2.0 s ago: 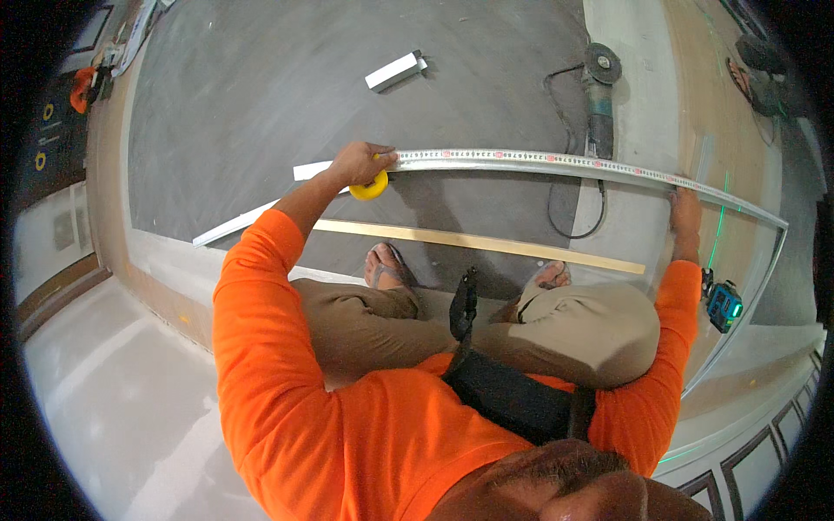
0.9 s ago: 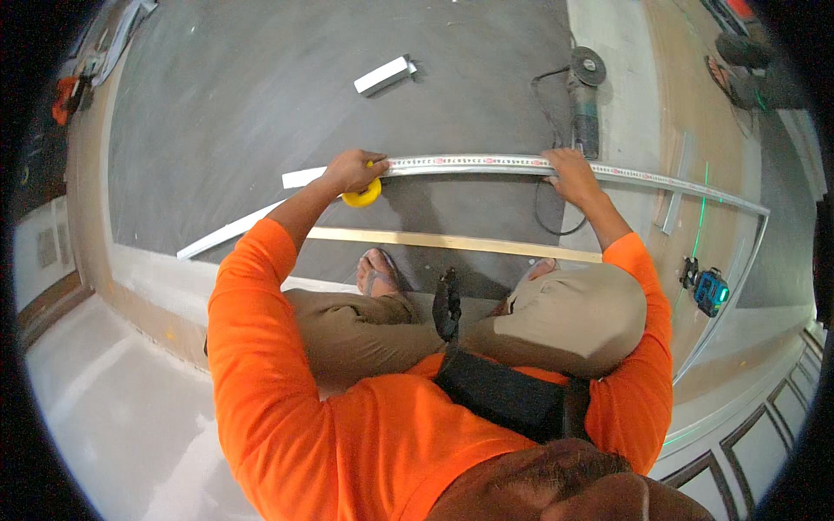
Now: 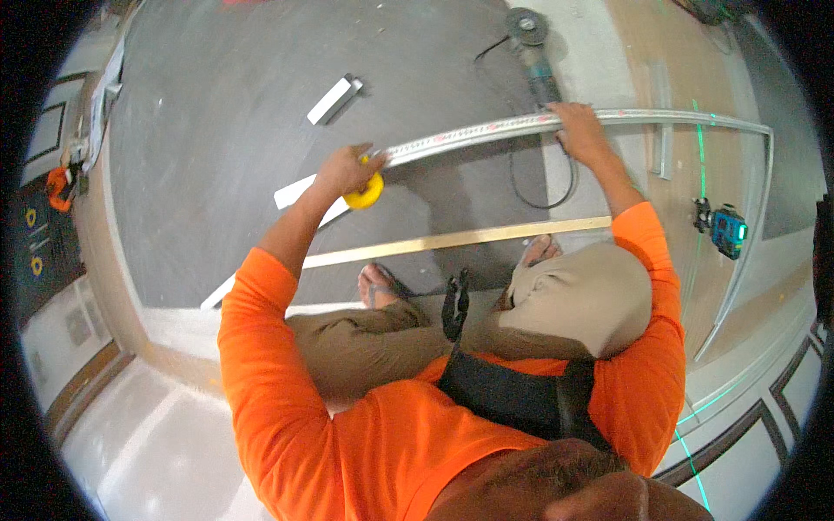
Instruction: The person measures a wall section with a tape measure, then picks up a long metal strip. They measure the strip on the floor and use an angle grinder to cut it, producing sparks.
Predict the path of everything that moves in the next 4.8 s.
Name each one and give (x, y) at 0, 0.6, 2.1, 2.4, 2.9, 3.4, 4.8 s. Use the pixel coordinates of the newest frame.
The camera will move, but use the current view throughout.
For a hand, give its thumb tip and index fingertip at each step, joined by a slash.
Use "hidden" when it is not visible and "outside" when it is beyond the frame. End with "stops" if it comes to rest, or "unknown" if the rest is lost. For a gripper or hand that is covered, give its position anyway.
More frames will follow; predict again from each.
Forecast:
yellow tape measure: (365, 193) (360, 195) (360, 192) (351, 205) (336, 216) (356, 212) (377, 211)
long metal strip: (532, 124) (549, 115) (519, 120) (538, 120) (553, 118) (522, 133) (512, 137)
short metal offcut block: (335, 99) (335, 99) (335, 99) (335, 99) (335, 99) (335, 99) (575, 187)
medium grey metal channel: (663, 130) (663, 130) (652, 88) (648, 76) (650, 56) stops
left hand: (386, 157)/(369, 150) (383, 161)/(352, 151) (383, 156)/(351, 152) (379, 163)/(346, 156) (360, 172)/(332, 159) (380, 172)/(351, 168) (395, 172)/(366, 166)
right hand: (563, 129)/(550, 106) (590, 130)/(607, 104) (646, 140)/(654, 147) (645, 134)/(644, 132) (636, 136)/(637, 127) (653, 184)/(656, 176) (590, 193)/(582, 171)

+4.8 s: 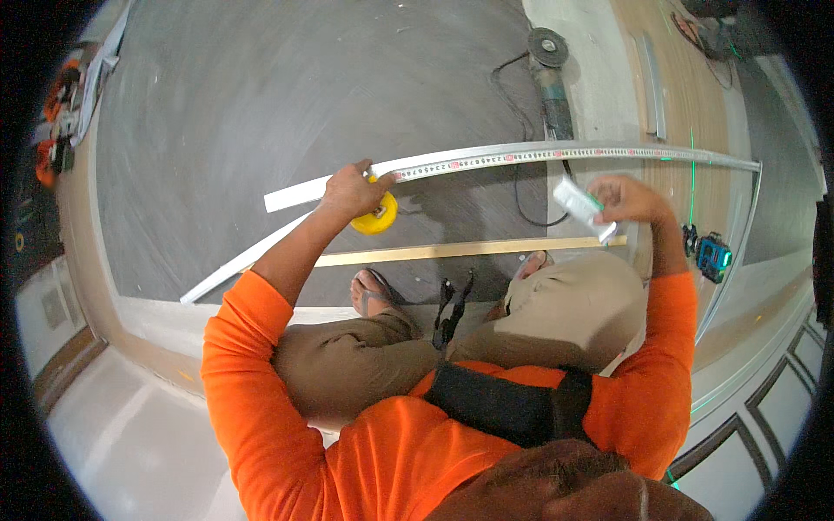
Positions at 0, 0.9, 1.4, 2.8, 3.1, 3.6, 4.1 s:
long metal strip: (521, 152) (541, 148) (543, 148) (538, 157) (545, 155) stops
short metal offcut block: (582, 208) (599, 138) stops
right hand: (593, 215)/(586, 192) (594, 163)/(606, 159) (649, 161)/(630, 157) (607, 170)/(617, 169) (634, 164)/(644, 163) (610, 153)/(621, 144) (584, 151)/(586, 148)

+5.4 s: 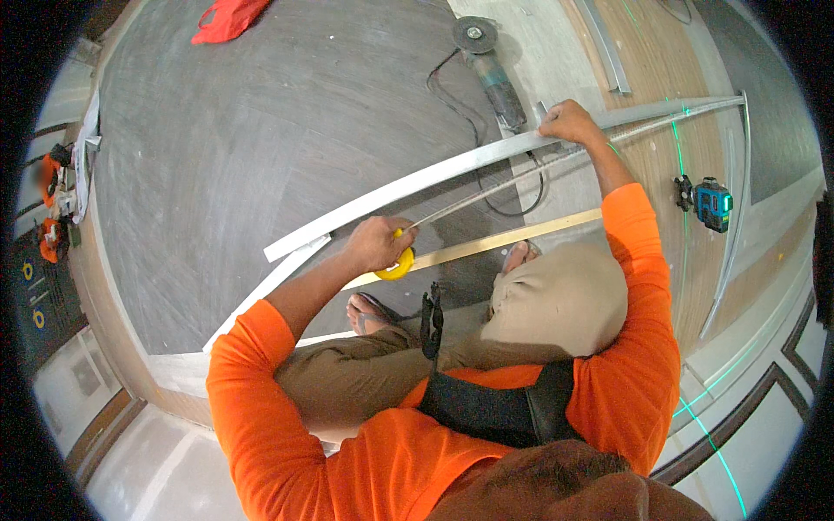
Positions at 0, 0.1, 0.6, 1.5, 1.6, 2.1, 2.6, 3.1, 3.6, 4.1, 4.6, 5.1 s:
yellow tape measure: (395, 262) (415, 261) (452, 257) (413, 262) (415, 256) (412, 231) stops
long metal strip: (502, 150) (503, 149) (503, 149) (503, 146) (501, 147) (511, 144) (540, 138) (554, 141) (556, 143) (555, 144) (557, 147) (559, 140)
left hand: (414, 231)/(408, 233) (438, 233)/(436, 235) (474, 228)/(473, 236) (437, 242)/(431, 242) (435, 239)/(425, 238) (449, 205)/(445, 155) (436, 196)/(424, 163) (435, 196)/(424, 160) (436, 196)/(424, 160) (436, 196)/(424, 159) (436, 199)/(425, 162) (447, 190)/(436, 155)

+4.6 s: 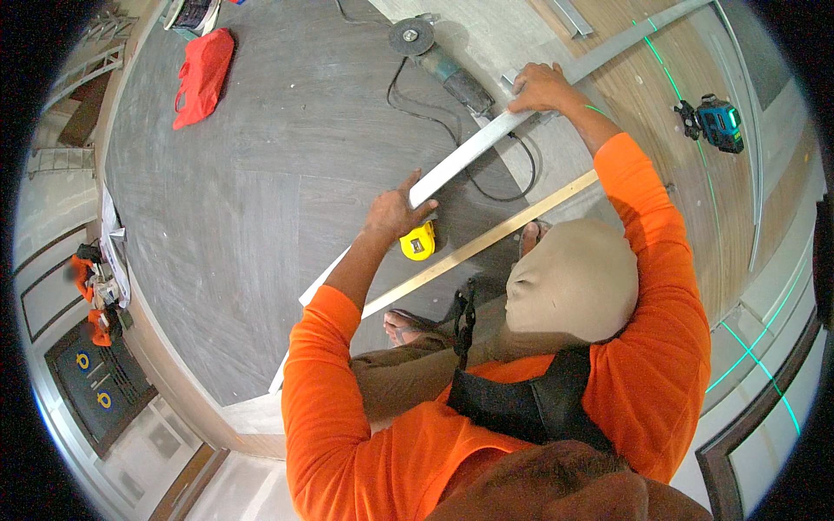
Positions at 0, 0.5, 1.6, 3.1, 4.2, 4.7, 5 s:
long metal strip: (490, 133) (494, 130) (496, 121) (510, 100) stops
angle grinder: (444, 69) (444, 69) (444, 69) (429, 48) hidden (645, 102) (637, 95)
left hand: (435, 206)/(415, 173) (443, 194)/(423, 163) (449, 185)/(429, 153) (420, 212)/(380, 172) (484, 48)/outside (582, 188)/(600, 123) (636, 199)/(593, 119)
right hand: (514, 110)/(520, 91) (524, 102)/(530, 87) (527, 92)/(530, 80) (419, 67)/(434, 57) unknown

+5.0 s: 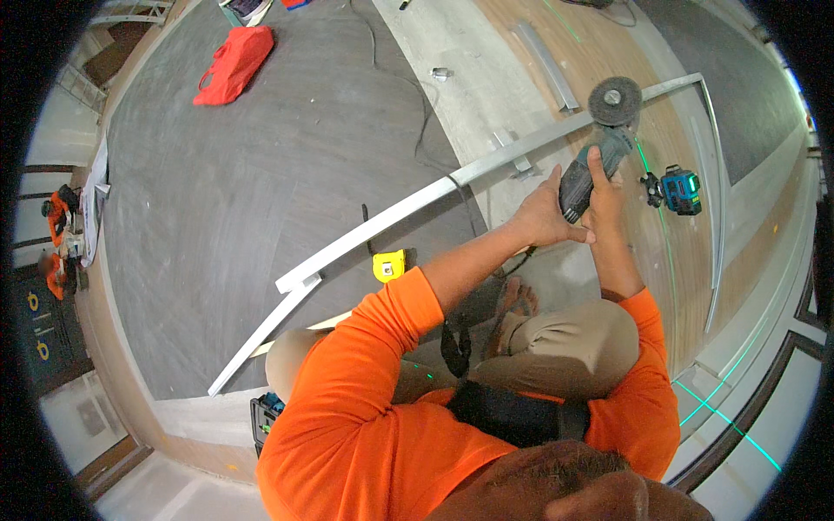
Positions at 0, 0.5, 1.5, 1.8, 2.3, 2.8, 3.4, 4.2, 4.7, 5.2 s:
angle grinder: (599, 151) (579, 144) (581, 137) (576, 135) (566, 173) (561, 180) (559, 180) (558, 175) stops
left hand: (591, 239)/(562, 173) (565, 239)/(569, 211) (589, 222)/(571, 186) (578, 222)/(558, 171) (372, 253)/(357, 203) (371, 244)/(361, 223) (374, 244)/(361, 230) stops
right hand: (601, 151)/(592, 152) (617, 140)/(576, 129) (580, 143)/(572, 144) (558, 145)/(570, 132) (562, 198)/(575, 175) (560, 204)/(574, 179) (557, 204)/(569, 179) (558, 202)/(564, 186) (554, 196)/(562, 183) (556, 200)/(564, 175)

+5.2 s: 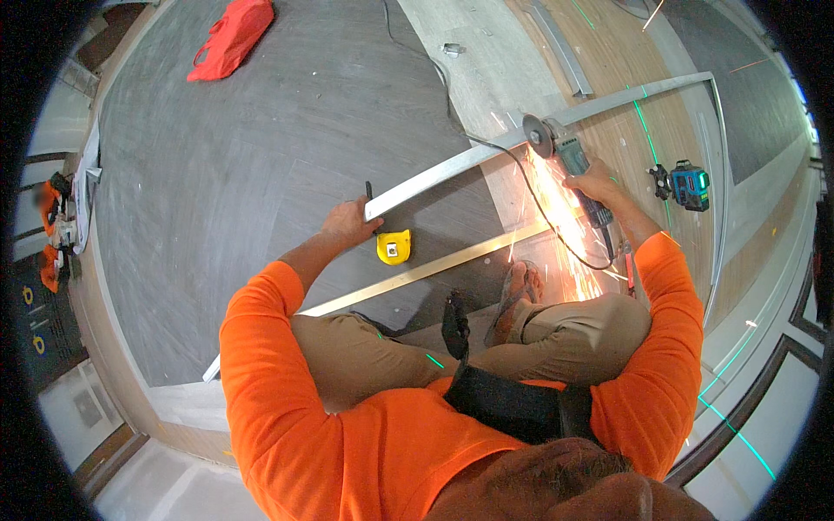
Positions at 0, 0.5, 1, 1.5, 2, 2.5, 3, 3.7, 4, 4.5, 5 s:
angle grinder: (572, 158) (571, 153) (566, 147) (573, 138) (572, 156) (571, 157) (571, 154) (572, 152) (569, 150) (568, 146) (568, 140)
left hand: (379, 221)/(365, 208) (380, 222)/(366, 208) (379, 222)/(366, 207) (380, 211)/(357, 194) (381, 214)/(364, 189) stops
right hand: (568, 185)/(576, 161) (566, 178)/(576, 158) (562, 172)/(571, 157) (568, 162)/(580, 140) (569, 180)/(582, 155) (566, 183)/(578, 161) (565, 180)/(571, 165) (566, 177)/(574, 161) (564, 176)/(571, 158) (564, 173)/(567, 158) (563, 166)/(566, 153)

